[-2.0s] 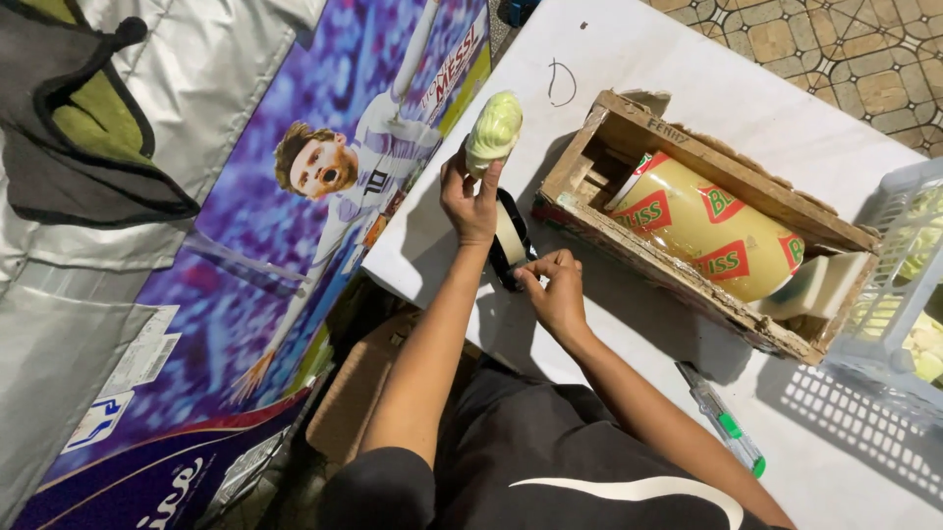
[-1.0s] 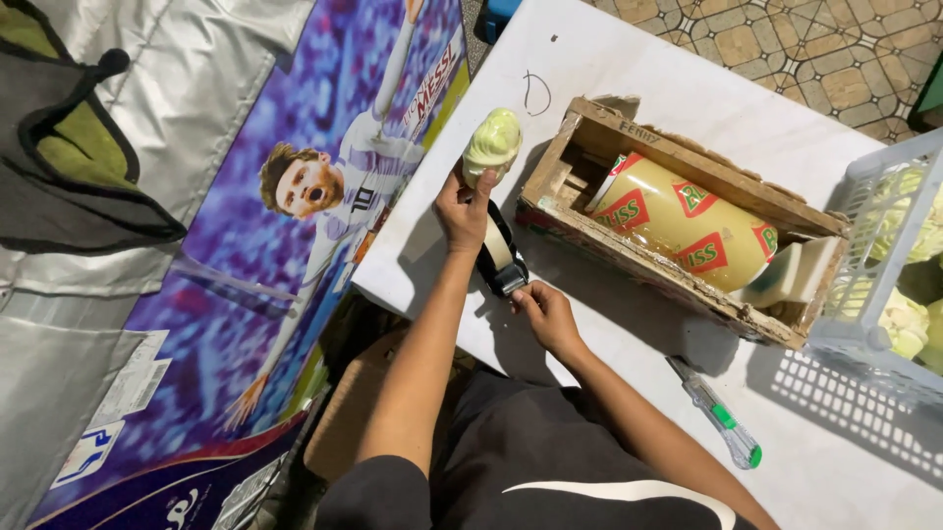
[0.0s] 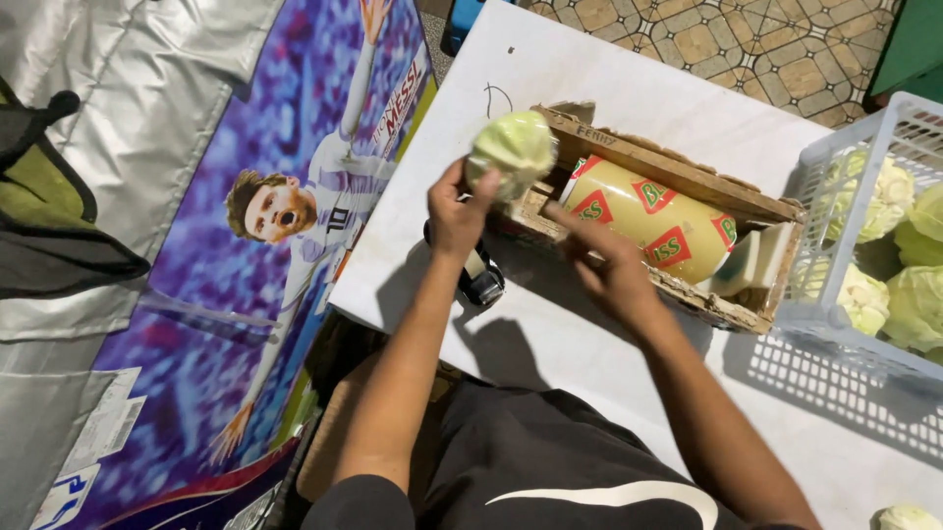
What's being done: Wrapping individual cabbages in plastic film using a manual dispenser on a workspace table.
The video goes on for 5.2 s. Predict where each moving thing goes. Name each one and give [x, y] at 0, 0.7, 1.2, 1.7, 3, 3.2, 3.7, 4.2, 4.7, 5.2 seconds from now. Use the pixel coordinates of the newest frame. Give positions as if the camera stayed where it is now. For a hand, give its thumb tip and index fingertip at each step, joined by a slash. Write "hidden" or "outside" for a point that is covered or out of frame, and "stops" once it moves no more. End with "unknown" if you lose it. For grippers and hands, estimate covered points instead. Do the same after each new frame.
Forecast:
small green cabbage wrapped in plastic film: [511, 153] [605, 202] [620, 218] [629, 237] [643, 300] [639, 310] [635, 322] [637, 315] [656, 292] [648, 300]
left hand: [498, 171]/[489, 161] [601, 230]/[589, 185] [606, 246]/[600, 203] [625, 268]/[610, 223] [639, 332]/[642, 284] [631, 340]/[638, 291] [625, 350]/[631, 301] [649, 251]/[653, 238] [639, 331]/[632, 267] [608, 281]/[604, 280]
right hand: [569, 258]/[553, 211] [608, 225]/[620, 200] [615, 228]/[663, 198] [641, 269]/[680, 218] [649, 315]/[690, 313] [661, 293]/[668, 314] [654, 297]/[674, 327] [656, 321]/[647, 272] [694, 280]/[655, 247] [677, 300]/[662, 250]

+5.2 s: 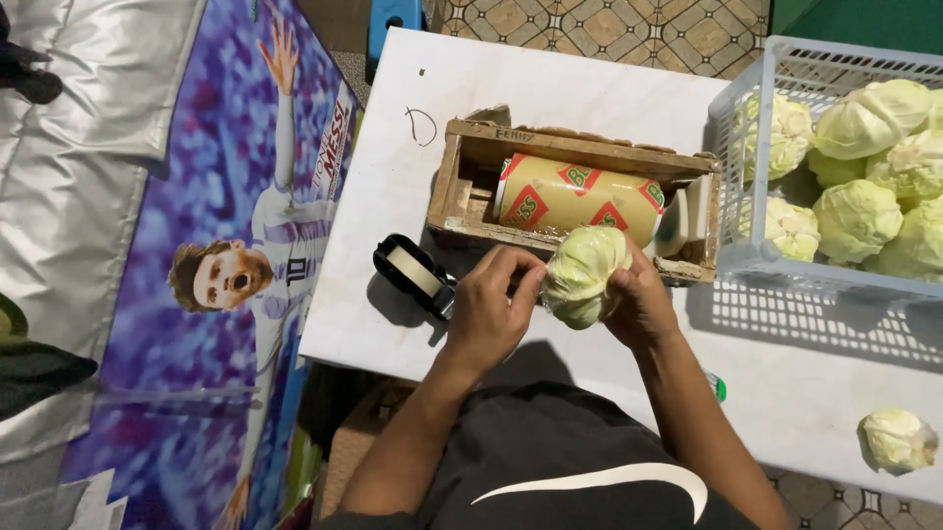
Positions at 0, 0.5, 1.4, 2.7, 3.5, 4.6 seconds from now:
small green cabbage wrapped in plastic film: [586, 275] [594, 269] [595, 278] [587, 288] [596, 281] [613, 284]
left hand: [541, 267]/[539, 267] [568, 310]/[544, 282] [535, 281]/[527, 290] [548, 286]/[539, 291] [581, 298]/[558, 256] [573, 280]/[563, 258]
right hand: [614, 269]/[594, 225] [623, 253]/[606, 218] [623, 266]/[616, 236] [614, 265]/[603, 253] [631, 263]/[615, 240] [647, 270]/[633, 242]

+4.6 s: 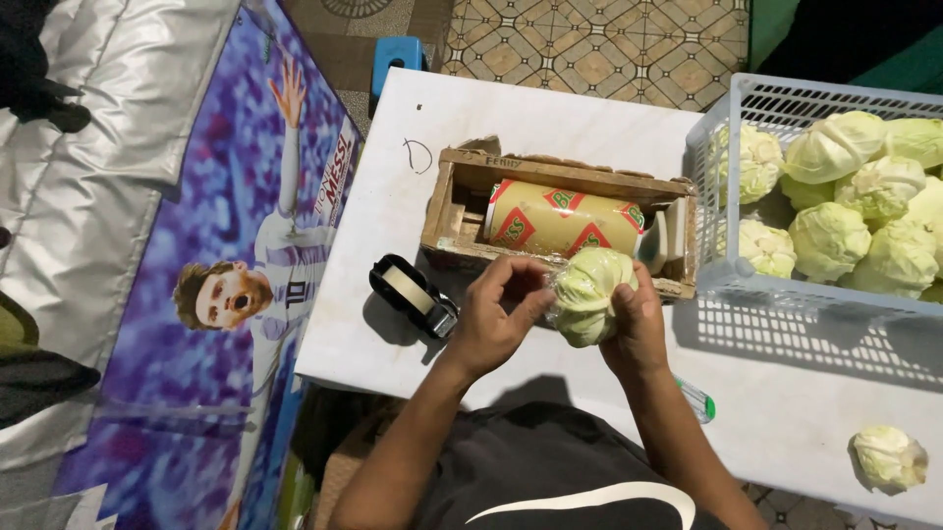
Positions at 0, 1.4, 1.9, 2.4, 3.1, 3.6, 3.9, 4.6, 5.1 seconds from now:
left hand: [553, 290]/[544, 270] [553, 305]/[565, 277] [536, 290]/[534, 297] [548, 304]/[550, 263] [533, 294]/[542, 287] [540, 294]/[546, 281] [540, 294]/[543, 286] [544, 305]/[544, 309] [570, 317]/[564, 298]

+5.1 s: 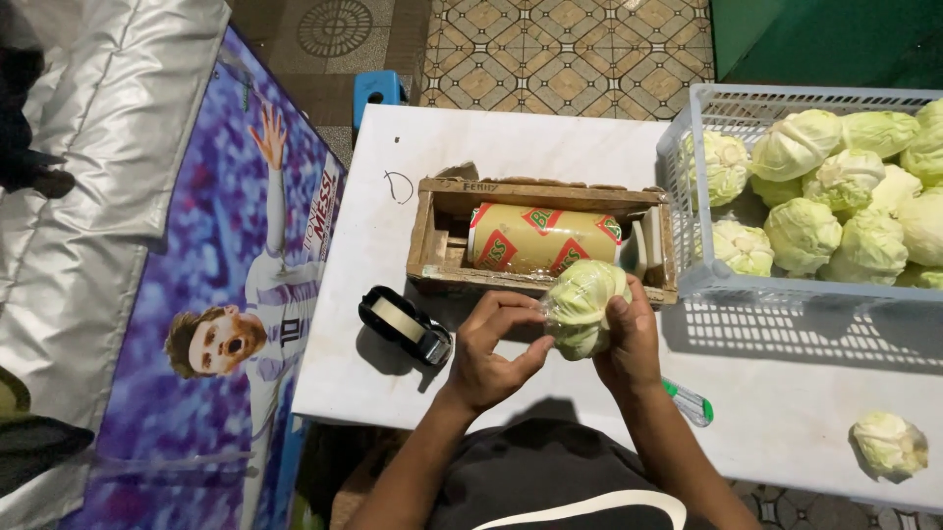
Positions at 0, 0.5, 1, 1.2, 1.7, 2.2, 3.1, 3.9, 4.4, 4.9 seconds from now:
small green cabbage wrapped in plastic film: [586, 308] [580, 311] [571, 314] [572, 315] [573, 313] [572, 314] [570, 318] [563, 318] [561, 325] [553, 324]
left hand: [549, 335]/[541, 317] [532, 318]/[526, 321] [521, 314]/[517, 293] [520, 318]/[532, 306] [545, 332]/[536, 305] [532, 314]/[536, 304] [528, 323]/[528, 305] [504, 300]/[512, 299] [518, 320]/[531, 320] [496, 302]/[500, 300]
right hand: [616, 292]/[605, 271] [609, 298]/[600, 274] [602, 302]/[594, 277] [600, 300]/[593, 277] [602, 298]/[593, 274] [599, 299]/[592, 277] [596, 308]/[588, 276] [601, 302]/[586, 279] [594, 307]/[578, 286] [576, 325]/[583, 292]

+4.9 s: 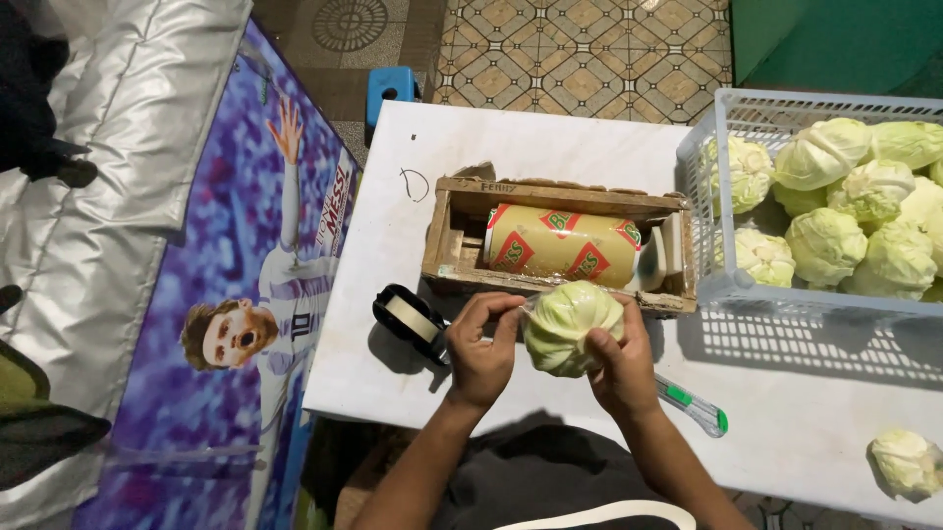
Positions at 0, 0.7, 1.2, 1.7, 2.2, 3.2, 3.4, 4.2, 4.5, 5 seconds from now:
small green cabbage wrapped in plastic film: [572, 328] [571, 364] [555, 314] [553, 332] [559, 357] [545, 318] [534, 310] [465, 338] [362, 316] [361, 280]
left hand: [516, 304]/[520, 302] [545, 313]/[548, 313] [511, 288]/[518, 283] [527, 306]/[535, 308] [537, 315]/[543, 315] [502, 303]/[506, 301] [501, 308]/[501, 304] [452, 344]/[460, 312] [353, 331]/[341, 311] [378, 282]/[325, 289]
right hand: [595, 330]/[601, 296] [588, 321]/[533, 340] [579, 358]/[593, 318] [587, 344]/[579, 301] [574, 324]/[545, 341] [541, 348]/[575, 294] [536, 340]/[552, 302] [468, 367]/[472, 334] [468, 334]/[461, 317] [440, 339]/[445, 341]

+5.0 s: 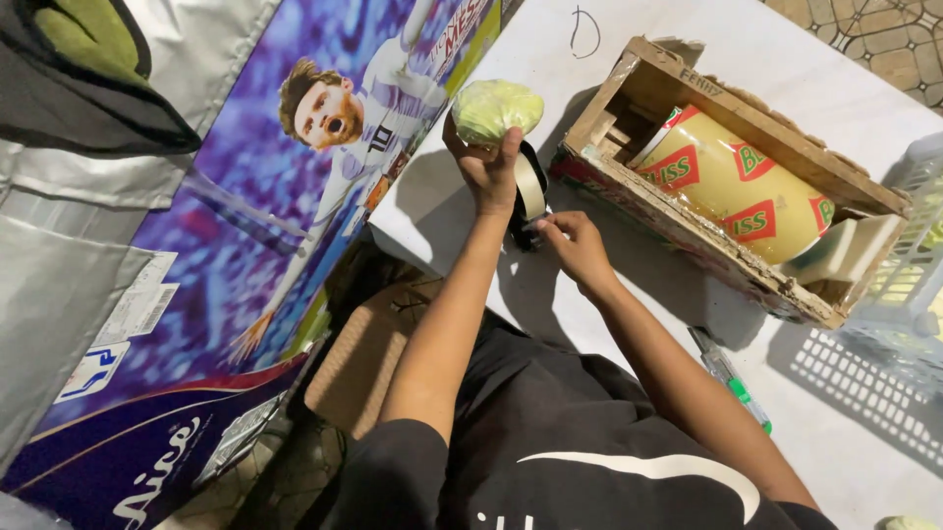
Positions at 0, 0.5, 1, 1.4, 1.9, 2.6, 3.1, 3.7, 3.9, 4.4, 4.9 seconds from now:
small green cabbage wrapped in plastic film: [497, 113] [506, 114] [506, 113] [506, 112] [513, 109] [628, 173] [628, 177] [631, 192] [629, 197] [628, 214] [635, 211]
left hand: [517, 125]/[451, 105] [537, 131]/[459, 106] [537, 127]/[461, 102] [533, 125]/[460, 101] [524, 113]/[468, 91] [642, 204]/[606, 134] [633, 206]/[612, 142] [633, 219]/[615, 158] [621, 218]/[610, 159] [627, 229]/[614, 177] [648, 224]/[613, 174]
right hand: [537, 220]/[538, 224] [541, 233]/[545, 242] [542, 248]/[537, 259] [541, 249]/[539, 258] [559, 265]/[553, 250] [643, 232]/[670, 173] [640, 226]/[655, 190] [637, 236]/[668, 208] [636, 241]/[673, 214] [660, 253]/[669, 230] [633, 264]/[682, 217]

